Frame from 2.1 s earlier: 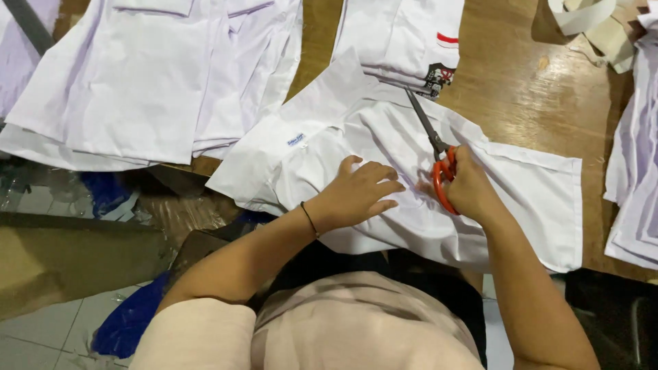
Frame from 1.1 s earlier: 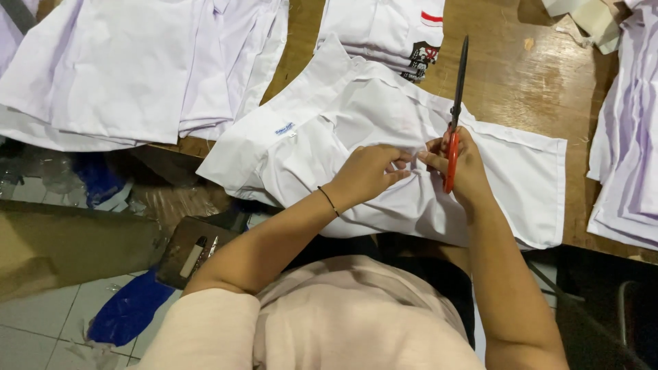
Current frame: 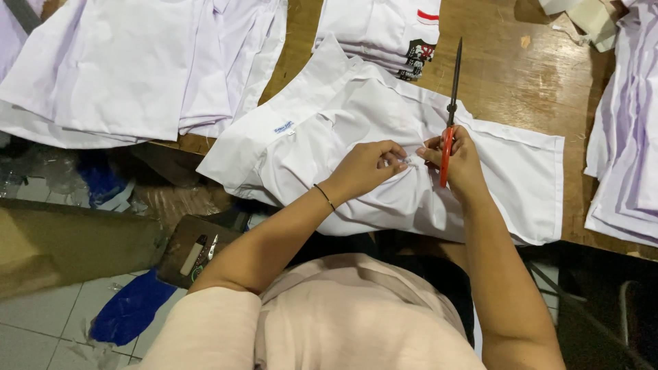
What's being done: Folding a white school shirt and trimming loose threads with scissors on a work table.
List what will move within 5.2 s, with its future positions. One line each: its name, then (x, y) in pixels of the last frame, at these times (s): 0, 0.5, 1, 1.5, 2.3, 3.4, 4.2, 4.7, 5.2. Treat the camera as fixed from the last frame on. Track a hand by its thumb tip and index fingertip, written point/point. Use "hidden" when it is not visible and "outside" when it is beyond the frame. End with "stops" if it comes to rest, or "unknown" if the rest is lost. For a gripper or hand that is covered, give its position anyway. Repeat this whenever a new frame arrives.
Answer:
red-handled scissors: (451, 116) (448, 117) (454, 206) (420, 233) (409, 219) (553, 228) (530, 222) (559, 236) (561, 244)
white school shirt: (380, 152) (381, 151) (382, 151) (383, 149) (382, 151) (399, 156) stops
left hand: (399, 166)/(403, 158) (398, 160)/(398, 163) (397, 160)/(396, 166) (396, 158)/(393, 166) (399, 161)/(394, 162) (440, 183)/(442, 169) (449, 195)/(444, 191) (478, 189)/(468, 180) (482, 177)/(467, 180)
right hand: (418, 150)/(441, 140) (417, 152)/(439, 140) (468, 218)/(433, 228) (429, 237)/(411, 265) (426, 217)/(398, 248) (506, 230)/(525, 234) (496, 229)/(515, 230) (519, 238)/(543, 240) (522, 241)/(548, 243)

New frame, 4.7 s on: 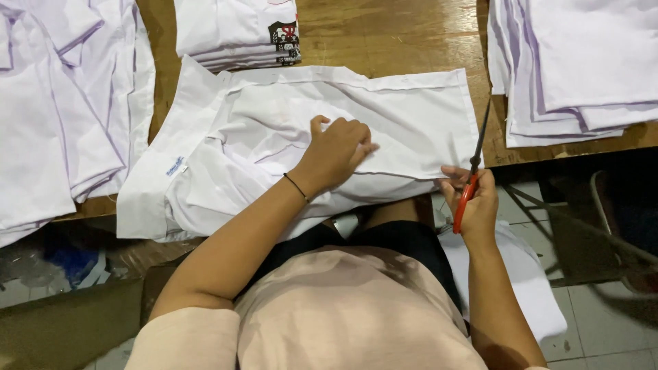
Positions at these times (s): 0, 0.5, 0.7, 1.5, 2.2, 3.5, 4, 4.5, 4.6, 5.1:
red-handled scissors: (474, 168) (479, 175) (487, 157) (472, 119) (486, 116) (488, 103) (434, 55) (398, 34) stops
white school shirt: (298, 147) (296, 148) (294, 148) (292, 148) (294, 150) (300, 147) (300, 142) (296, 132) (293, 131) (295, 138)
left hand: (376, 152)/(367, 146) (369, 140)/(361, 148) (364, 132)/(356, 143) (377, 141)/(386, 133) (454, 160)/(450, 160) (428, 132)/(441, 107) (399, 162)/(405, 151) (357, 156)/(352, 131) (357, 154)/(353, 128) (351, 150)/(347, 132)
right hand: (441, 183)/(462, 177) (445, 184)/(468, 178) (449, 176)/(474, 167) (453, 156)/(467, 140) (462, 155)/(474, 140) (478, 113)/(484, 122) (435, 77)/(450, 64) (407, 48)/(412, 24) (408, 48)/(412, 21) (367, 86)/(378, 86)

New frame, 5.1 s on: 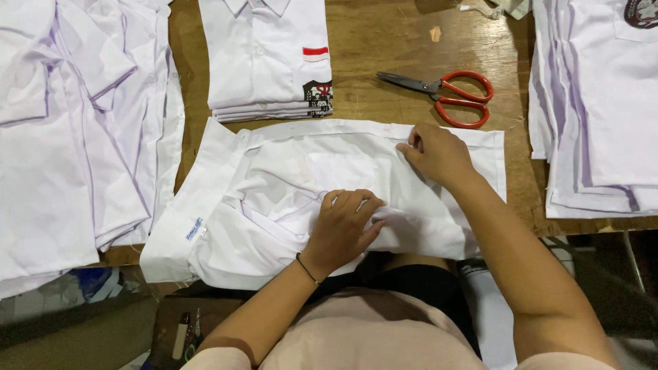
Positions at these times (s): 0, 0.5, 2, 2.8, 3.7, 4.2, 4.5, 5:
white school shirt: (324, 200) (319, 200) (330, 205) (331, 212) (340, 213) (341, 221) stops
left hand: (383, 222)/(380, 203) (379, 223)/(378, 205) (381, 173)/(369, 138) (385, 165)/(380, 137) (428, 177)/(409, 143) (386, 154)/(363, 127) (405, 173)/(393, 145) (298, 174)/(282, 147)
right hand: (401, 149)/(413, 149) (396, 89)/(401, 68) (372, 169)/(377, 135) (398, 164)/(403, 137) (448, 179)/(461, 151) (433, 178)/(454, 140) (397, 180)/(402, 147) (451, 170)/(470, 139)

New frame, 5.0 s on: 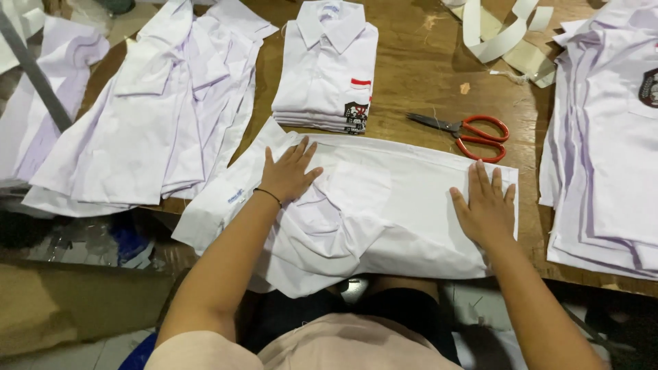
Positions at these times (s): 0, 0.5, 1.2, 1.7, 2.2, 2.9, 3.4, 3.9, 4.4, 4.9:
white school shirt: (350, 211) (336, 200) (331, 203) (339, 204) (338, 202) (338, 199) (359, 204) (370, 192) (362, 170) (341, 207)
left hand: (323, 164)/(316, 143) (372, 178)/(373, 160) (330, 166)/(321, 145) (371, 185)/(369, 160) (327, 169)/(317, 146) (328, 166)/(317, 144) (270, 158)/(247, 123) (235, 129)/(235, 127) (204, 84)/(207, 74) (198, 203)/(225, 206)
right hand: (452, 186)/(475, 167) (370, 182)/(382, 159) (429, 185)/(461, 166) (412, 190)/(425, 170) (475, 188)/(502, 174) (457, 183)/(476, 166) (495, 206)/(522, 194) (548, 165)/(553, 164) (604, 117)/(601, 117) (515, 254)/(499, 248)

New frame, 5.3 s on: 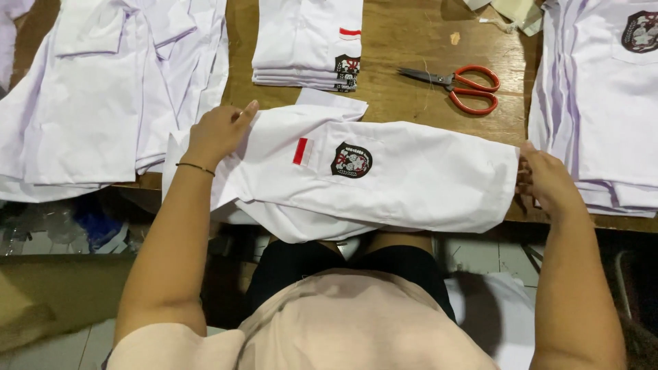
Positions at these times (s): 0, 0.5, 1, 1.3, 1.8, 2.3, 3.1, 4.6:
white school shirt: (347, 175) (350, 160) (333, 164) (335, 166) (330, 166) (326, 168) (326, 163) (332, 169)
left hand: (253, 102)/(230, 122) (238, 74)/(233, 88) (251, 102)/(245, 73) (321, 143)/(320, 111) (386, 151)/(395, 119) (449, 172)/(437, 142) (446, 168)/(440, 140) (344, 160)/(336, 132)
right hand: (522, 143)/(516, 156) (533, 134)/(524, 139) (504, 133)/(508, 127) (463, 161)/(465, 142) (430, 152)/(441, 125) (473, 149)/(485, 129) (498, 150)/(516, 126) (437, 153)/(447, 133)

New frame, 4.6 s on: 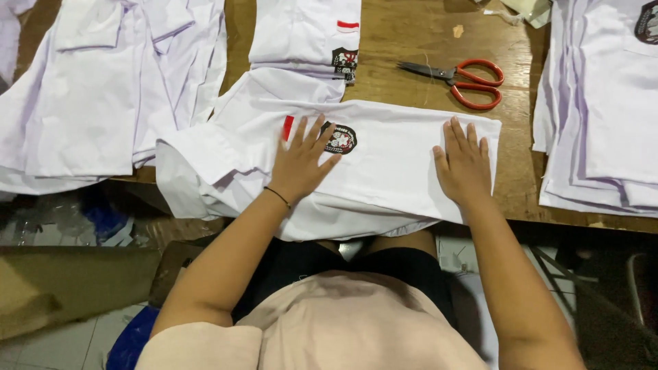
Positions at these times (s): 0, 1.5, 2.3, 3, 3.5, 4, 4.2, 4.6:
left hand: (339, 153)/(332, 125) (285, 156)/(277, 163) (378, 90)/(377, 91) (347, 144)/(334, 107) unknown
right hand: (436, 147)/(448, 126) (434, 148)/(444, 125) (432, 148)/(443, 128) (340, 135)/(338, 112) (395, 108)/(410, 83) (371, 138)/(388, 115) stops

